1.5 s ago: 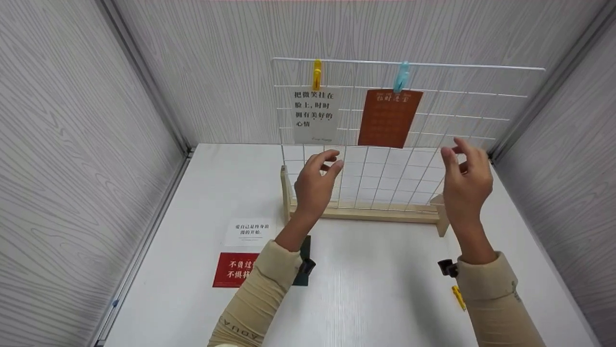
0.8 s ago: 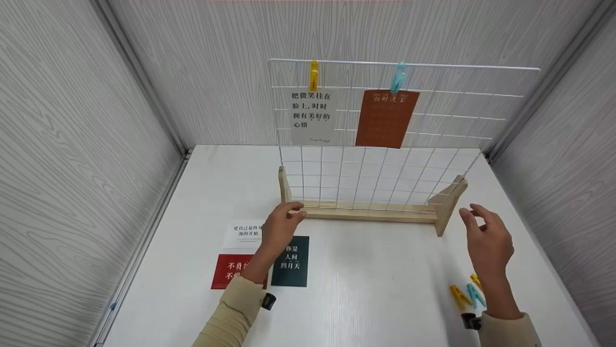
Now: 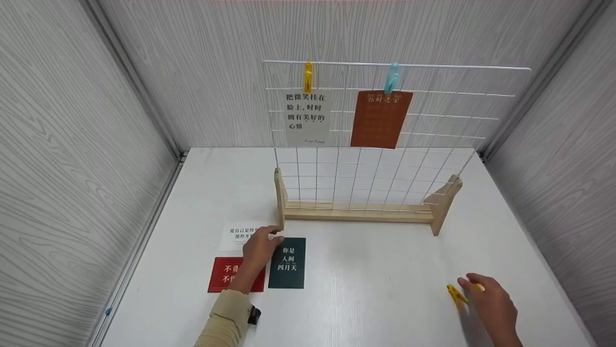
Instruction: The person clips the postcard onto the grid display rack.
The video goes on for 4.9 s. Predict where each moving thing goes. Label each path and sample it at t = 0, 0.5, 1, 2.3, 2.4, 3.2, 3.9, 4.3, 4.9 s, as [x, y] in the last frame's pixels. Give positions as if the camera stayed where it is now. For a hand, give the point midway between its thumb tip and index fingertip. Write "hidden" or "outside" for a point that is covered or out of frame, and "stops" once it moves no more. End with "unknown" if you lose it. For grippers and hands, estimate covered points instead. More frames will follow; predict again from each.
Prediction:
dark green postcard: [287, 263] [287, 263] [287, 263] [289, 263] [289, 264] [291, 265] [294, 267] [300, 269] [307, 265]
left hand: [278, 227] [275, 232] [275, 234] [278, 235] [278, 234] [280, 237] [280, 232] [285, 233] [291, 230]
right hand: [459, 270] [450, 290] [451, 293] [450, 291] [449, 290] [448, 290] [448, 291] [448, 290] [447, 284]

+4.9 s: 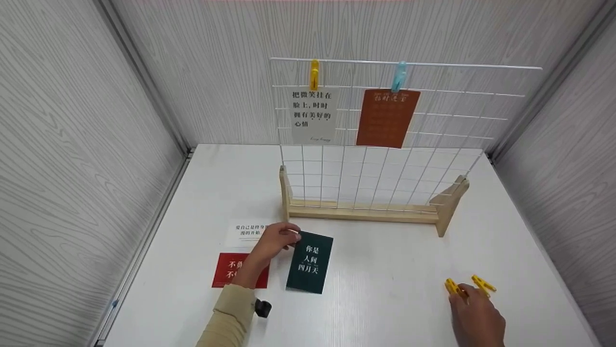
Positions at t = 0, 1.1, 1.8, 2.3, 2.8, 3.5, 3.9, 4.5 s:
dark green postcard: [310, 262] [332, 249] [347, 243] [364, 236] [378, 226] [402, 204] [414, 195] [428, 182]
yellow clothespin: [453, 287] [447, 281] [448, 275] [453, 264] [456, 246] [460, 214] [466, 196] [470, 172]
left hand: [296, 227] [313, 219] [327, 214] [345, 208] [361, 197] [384, 174] [396, 165] [413, 151]
right hand: [452, 285] [450, 271] [450, 264] [452, 254] [457, 235] [458, 205] [465, 188] [472, 162]

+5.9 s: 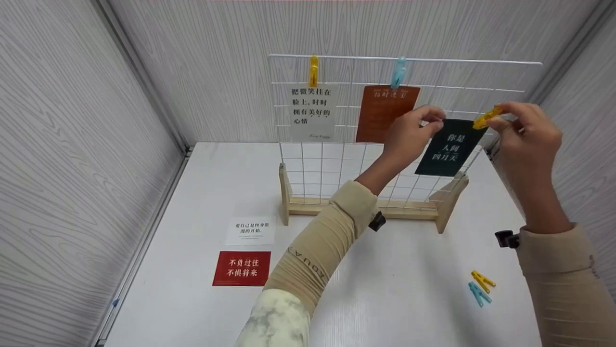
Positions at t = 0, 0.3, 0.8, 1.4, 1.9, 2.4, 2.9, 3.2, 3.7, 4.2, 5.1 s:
dark green postcard: [450, 147] [457, 138] [464, 121] stops
yellow clothespin: [487, 118] [494, 104] [498, 90] [498, 83] [494, 82] [492, 81] stops
left hand: [438, 116] [443, 105] [450, 91] [450, 86] [451, 88] [451, 86] [451, 87] [452, 87] [451, 86] [452, 86] [447, 84]
right hand: [489, 107] [500, 92] [501, 77] [498, 72] [495, 67] stops

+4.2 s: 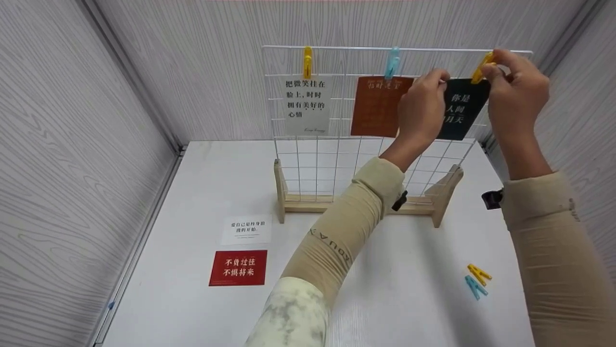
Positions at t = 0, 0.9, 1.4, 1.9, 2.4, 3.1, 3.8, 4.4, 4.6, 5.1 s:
left hand: [445, 76] [440, 74] [433, 92] [383, 139] [333, 166] [271, 193] [240, 208] [230, 212] stops
right hand: [485, 52] [486, 53] [491, 70] [488, 116] [486, 157] [479, 203] [486, 254] [479, 271] [474, 273] [468, 277]

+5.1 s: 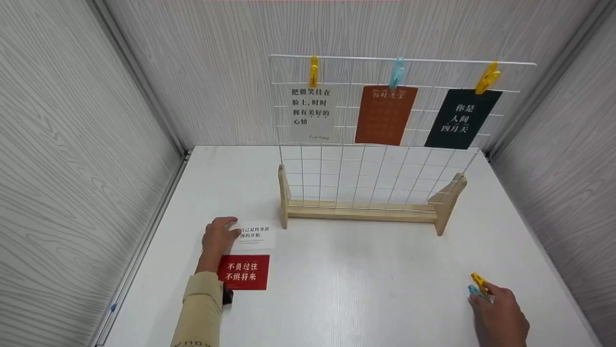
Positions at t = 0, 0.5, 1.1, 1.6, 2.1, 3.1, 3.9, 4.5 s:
white postcard with two lines of text: [252, 234] [255, 234] [252, 234] [255, 232] [258, 229] [256, 211] [290, 205] [312, 203]
light blue clothespin: [475, 291] [476, 291] [480, 290] [478, 292] [481, 294] [476, 284] [441, 255] [402, 231]
left hand: [235, 219] [235, 220] [227, 218] [225, 216] [228, 215] [223, 203] [261, 194] [289, 189]
right hand: [472, 286] [474, 289] [481, 291] [483, 288] [482, 296] [481, 271] [443, 245] [403, 222]

